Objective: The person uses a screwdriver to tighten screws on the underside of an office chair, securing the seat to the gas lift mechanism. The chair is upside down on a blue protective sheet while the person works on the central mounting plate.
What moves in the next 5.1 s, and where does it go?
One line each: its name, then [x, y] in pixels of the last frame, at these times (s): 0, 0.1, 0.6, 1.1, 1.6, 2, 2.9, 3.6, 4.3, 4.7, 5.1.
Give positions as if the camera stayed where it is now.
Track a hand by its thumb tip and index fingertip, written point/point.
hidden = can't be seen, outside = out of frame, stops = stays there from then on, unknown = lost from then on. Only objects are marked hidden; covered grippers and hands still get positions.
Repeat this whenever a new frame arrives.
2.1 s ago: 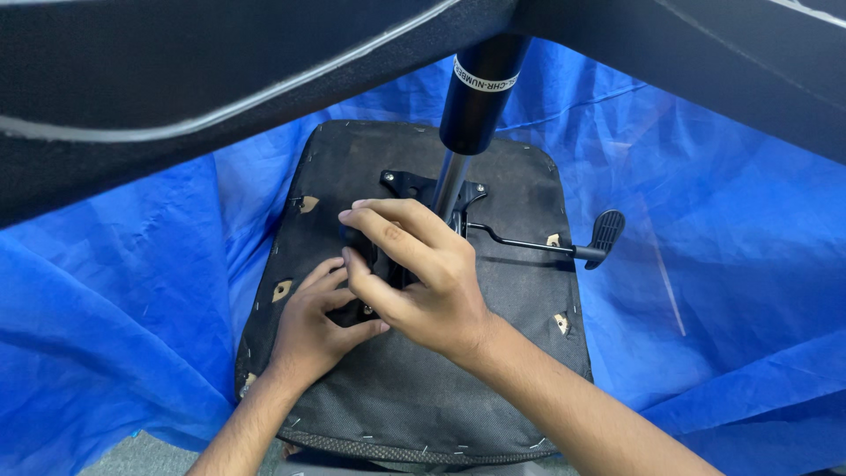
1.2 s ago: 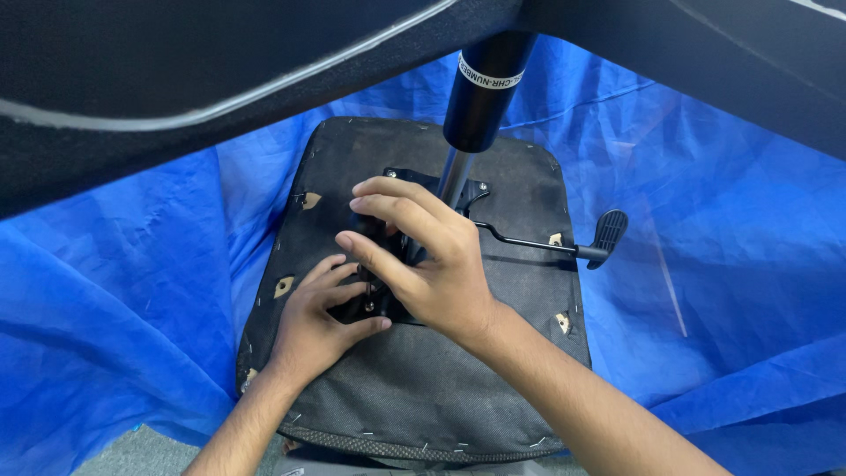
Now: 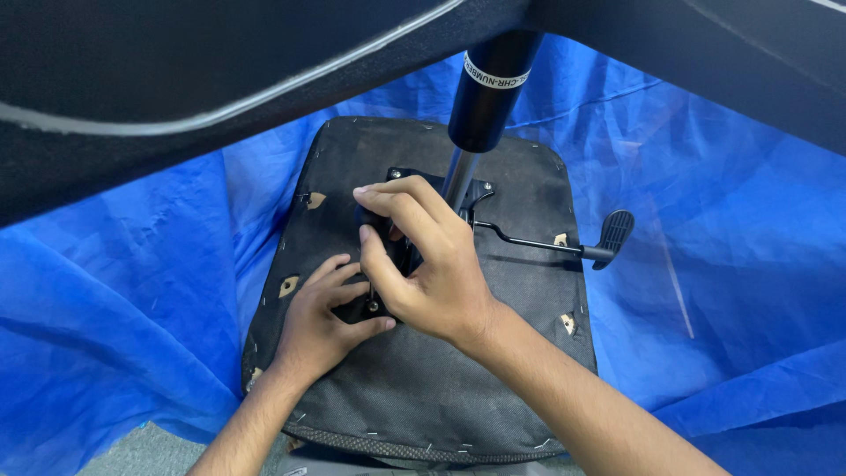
right hand: [370, 231]/[360, 196] [372, 231]/[359, 197] [334, 248]/[355, 209] [356, 237]/[364, 195] [369, 252]/[356, 206] [338, 255]/[360, 210] [346, 252]/[358, 208] [371, 251]/[356, 200] [355, 248]/[358, 212] stops

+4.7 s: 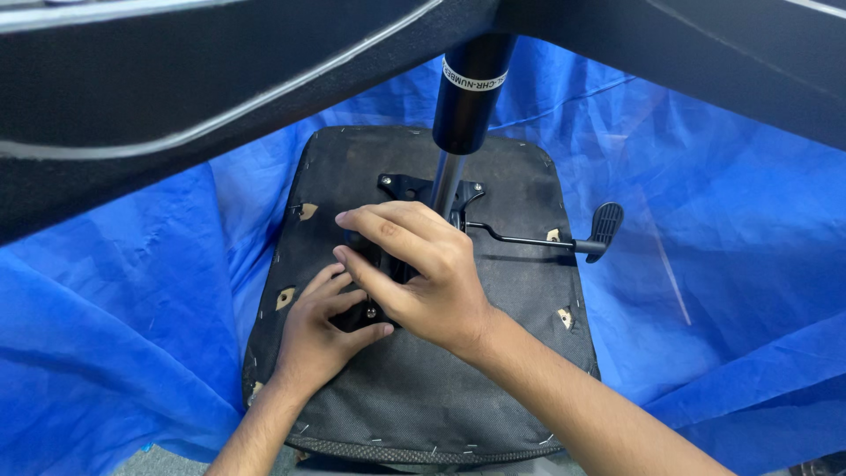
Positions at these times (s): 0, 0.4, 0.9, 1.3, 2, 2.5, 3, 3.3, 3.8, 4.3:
black-handled screwdriver: [364, 254] [364, 251] [365, 249] [362, 251] [374, 253] [374, 245] stops
right hand: [346, 254]/[344, 218] [346, 252]/[347, 217] [345, 250]/[346, 215] [342, 255]/[340, 211] [346, 258]/[351, 215] [346, 237]/[350, 197] [350, 240]/[365, 176] [359, 236]/[367, 194] [375, 237]/[361, 188] [345, 242]/[367, 207]

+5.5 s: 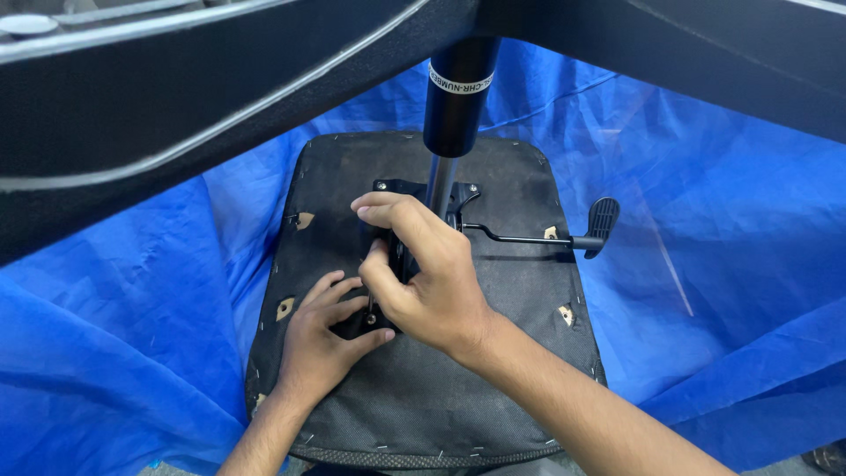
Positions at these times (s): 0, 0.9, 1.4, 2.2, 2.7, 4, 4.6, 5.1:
black-handled screwdriver: [370, 247] [372, 253] [363, 253] [368, 258] [375, 259] [367, 257] [363, 263] [383, 244]
left hand: [389, 338]/[370, 306] [390, 339]/[369, 304] [390, 338]/[367, 304] [387, 339]/[371, 303] [389, 340]/[369, 305] [388, 338]/[364, 305] [384, 338]/[367, 305] [373, 331]/[361, 319]
right hand: [377, 243]/[365, 211] [337, 260]/[363, 214] [356, 255]/[355, 198] [333, 261]/[348, 221] [350, 246]/[387, 213] [365, 258]/[361, 205] [367, 263]/[353, 218] [389, 232]/[383, 182]

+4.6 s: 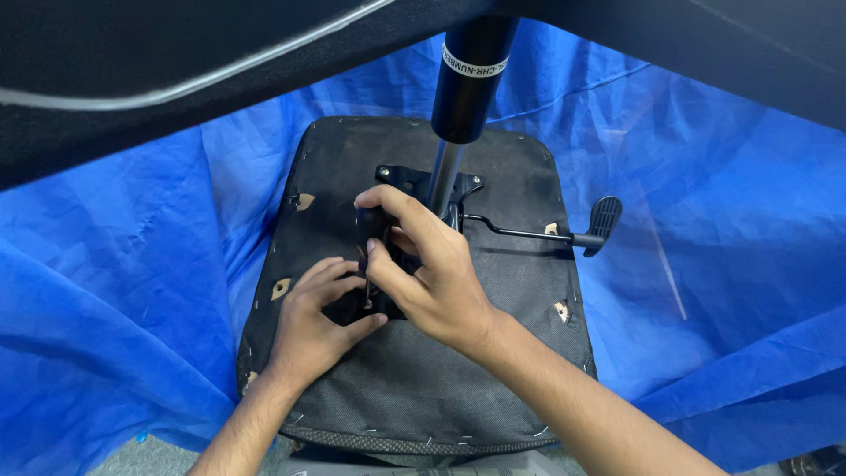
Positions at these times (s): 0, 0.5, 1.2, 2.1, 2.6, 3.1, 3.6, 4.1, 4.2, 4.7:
black-handled screwdriver: [369, 243] [390, 224] [400, 223] [378, 239] [373, 241] [371, 245] [370, 248] [371, 243] stops
left hand: [381, 322]/[366, 288] [370, 315]/[360, 302] [370, 306]/[362, 302] [379, 316]/[361, 283] stops
right hand: [373, 244]/[361, 197] [397, 214]/[394, 162] [411, 207]/[408, 158] [374, 243]/[375, 190] [370, 249]/[372, 199] [369, 254]/[368, 206] [368, 257]/[367, 210] [335, 242]/[358, 199] [339, 244]/[357, 201] [382, 229]/[355, 193]

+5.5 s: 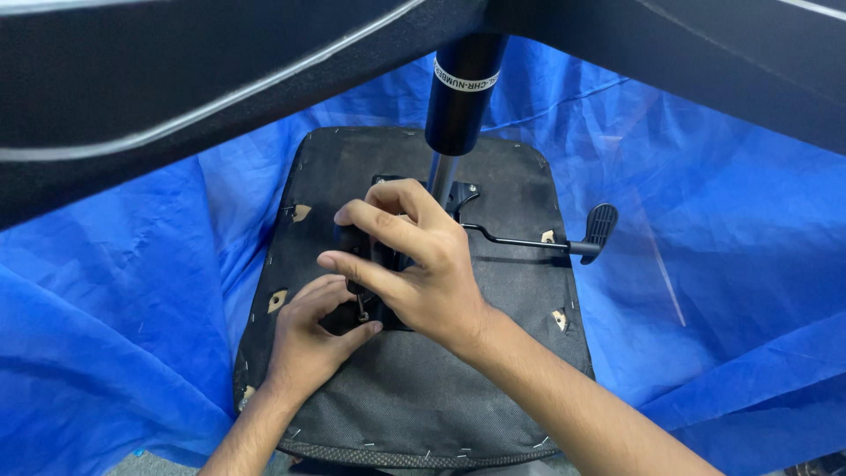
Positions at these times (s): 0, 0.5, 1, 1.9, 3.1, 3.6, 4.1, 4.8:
black-handled screwdriver: [354, 259] [358, 255] [360, 257] [359, 251] [361, 264] [374, 253] [388, 248] [427, 243]
small metal screw: [364, 317] [366, 313] [363, 316] [362, 317] [359, 310] [360, 309] [355, 306] [351, 304]
left hand: [379, 327]/[362, 299] [400, 344]/[368, 272] [396, 335]/[372, 273] [409, 344]/[351, 251] [402, 336]/[359, 259] [385, 320]/[353, 284] [365, 311]/[355, 299] [341, 290]/[339, 279]
right hand: [329, 262]/[345, 220] [361, 256]/[345, 209] [334, 261]/[353, 211] [358, 254]/[350, 203] [367, 270]/[354, 226] [390, 244]/[379, 203] [399, 235]/[394, 195] [450, 217]/[457, 172]

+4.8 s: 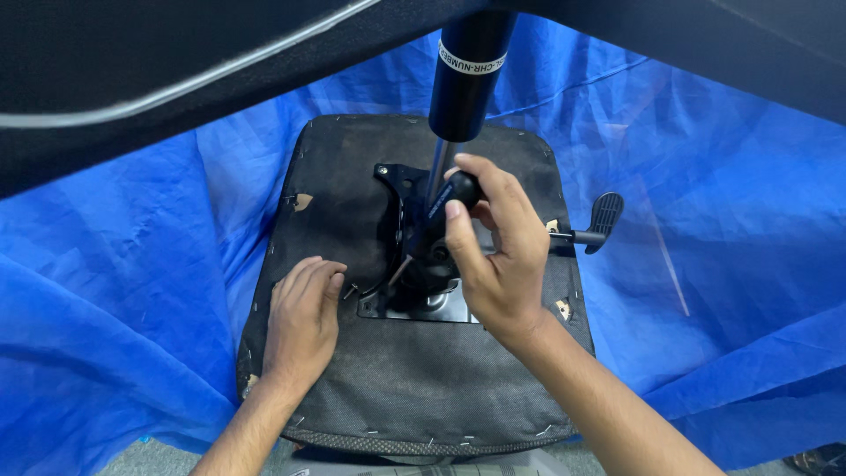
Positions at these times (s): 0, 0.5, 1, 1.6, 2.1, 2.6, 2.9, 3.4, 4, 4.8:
black-handled screwdriver: [431, 230] [487, 211] [533, 197] [576, 159] [536, 132] [517, 124] [508, 118] [509, 117] [516, 117] [509, 119]
left hand: [342, 278]/[340, 267] [346, 283]/[342, 272] [360, 265]/[355, 266] [408, 213]/[413, 209] [434, 137]/[443, 147] [447, 178]/[441, 151] [454, 170]/[447, 150] [462, 174]/[454, 167] [451, 169]/[445, 175] [445, 169]/[441, 179]
right hand: [454, 204]/[462, 158] [552, 176]/[563, 129] [596, 183]/[631, 126] [611, 151]/[663, 100] [550, 122]/[576, 65] [527, 111]/[540, 54] [514, 105]/[518, 55] [504, 81]/[522, 55] [521, 79]/[537, 56] [497, 90]/[517, 70]

